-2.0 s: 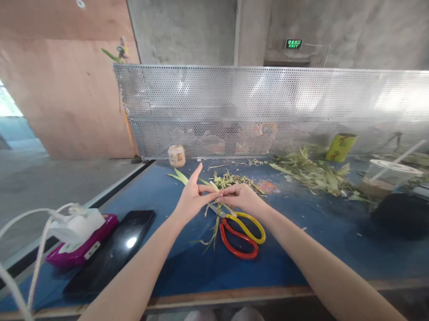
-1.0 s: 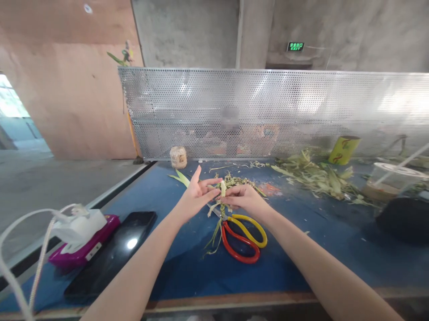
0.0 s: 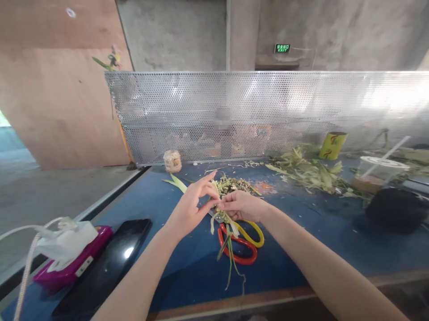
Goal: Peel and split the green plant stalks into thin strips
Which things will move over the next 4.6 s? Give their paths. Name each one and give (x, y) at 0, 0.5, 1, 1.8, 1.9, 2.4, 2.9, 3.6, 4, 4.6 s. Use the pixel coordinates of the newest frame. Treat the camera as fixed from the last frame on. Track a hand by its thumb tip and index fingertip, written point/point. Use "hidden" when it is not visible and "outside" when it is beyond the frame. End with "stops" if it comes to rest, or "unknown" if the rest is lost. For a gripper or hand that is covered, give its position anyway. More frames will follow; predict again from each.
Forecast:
green plant stalk with thin split strips: (223, 210) (220, 224) (218, 227) (218, 211) (218, 213) (220, 200) (221, 202) (220, 199) (219, 201) (218, 203)
left hand: (216, 200)/(218, 173) (220, 209)/(230, 187) (215, 212)/(214, 183) (211, 197)/(200, 167) (213, 198)/(201, 167) (215, 198)/(199, 165) (217, 198)/(208, 171) (215, 190)/(197, 171) (217, 193)/(193, 177) (216, 193)/(197, 168)
right hand: (217, 207)/(223, 211) (217, 221)/(223, 224) (215, 228)/(216, 230) (213, 206)/(218, 210) (213, 209)/(218, 212) (221, 192)/(226, 199) (219, 197)/(222, 202) (217, 196)/(218, 202) (218, 199)/(219, 205) (216, 198)/(213, 204)

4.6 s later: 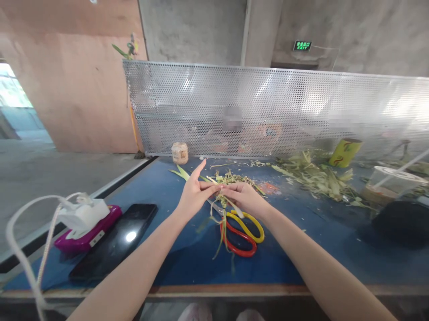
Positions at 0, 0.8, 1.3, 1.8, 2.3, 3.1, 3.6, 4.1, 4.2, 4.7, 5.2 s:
left hand: (223, 186)/(206, 160) (223, 189)/(209, 162) (223, 190)/(210, 163) (224, 194)/(214, 166) (220, 186)/(206, 162) (215, 187)/(206, 156) (218, 188)/(218, 170) (217, 187)/(217, 170) (216, 187)/(217, 171) (217, 186)/(212, 161) (218, 188)/(209, 158)
right hand: (221, 190)/(218, 196) (226, 192)/(226, 188) (228, 200)/(216, 206) (224, 203)/(217, 208) (224, 194)/(222, 198) (224, 184)/(226, 186) (225, 183)/(229, 181) (226, 185)/(225, 189) stops

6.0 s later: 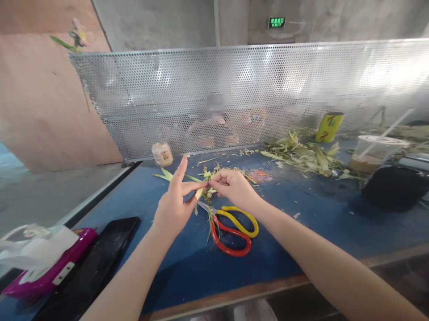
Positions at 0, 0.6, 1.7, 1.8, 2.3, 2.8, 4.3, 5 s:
left hand: (200, 191)/(188, 160) (201, 192)/(194, 163) (201, 184)/(187, 167) (202, 185)/(188, 167) (204, 181)/(184, 162) (203, 182)/(185, 164) (201, 190)/(192, 163) (202, 194)/(194, 163)
right hand: (209, 183)/(212, 187) (210, 187)/(213, 191) (205, 187)/(207, 189) (205, 187)/(207, 189) (209, 186)/(209, 188) (209, 181)/(210, 182) (213, 186)/(212, 190) (210, 193)/(210, 199)

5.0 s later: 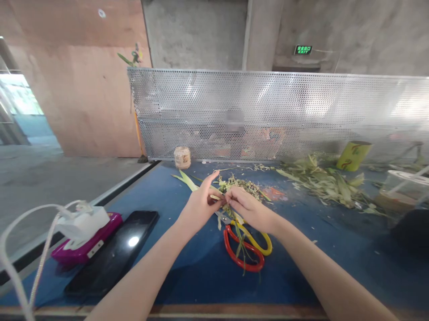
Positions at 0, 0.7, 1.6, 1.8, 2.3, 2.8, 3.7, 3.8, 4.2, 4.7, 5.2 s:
left hand: (223, 201)/(219, 171) (220, 195)/(217, 168) (222, 197)/(221, 176) (223, 197)/(222, 177) (223, 198)/(224, 177) (222, 198)/(224, 182) (222, 196)/(218, 167) stops
right hand: (231, 200)/(231, 206) (236, 198)/(238, 204) (231, 192)/(231, 194) (231, 194)/(230, 196) (232, 199)/(230, 202) (231, 192)/(226, 191) (233, 198)/(228, 201) (233, 196)/(228, 199) (233, 194)/(231, 197) (232, 198)/(229, 200) (231, 198)/(224, 195)

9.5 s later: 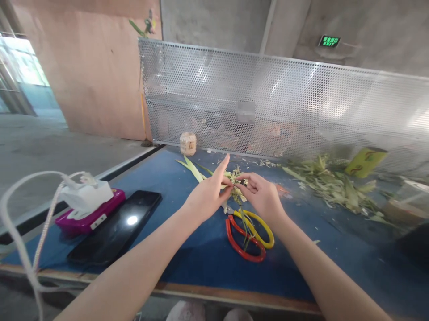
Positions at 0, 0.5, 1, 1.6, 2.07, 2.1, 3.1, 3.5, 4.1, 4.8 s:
left hand: (230, 189)/(229, 156) (231, 187)/(227, 154) (231, 188)/(228, 154) (234, 185)/(224, 152) (234, 184)/(221, 153) (234, 184)/(221, 153) (232, 185)/(226, 153) (232, 185)/(227, 153) (230, 183)/(220, 149) (231, 181)/(219, 149)

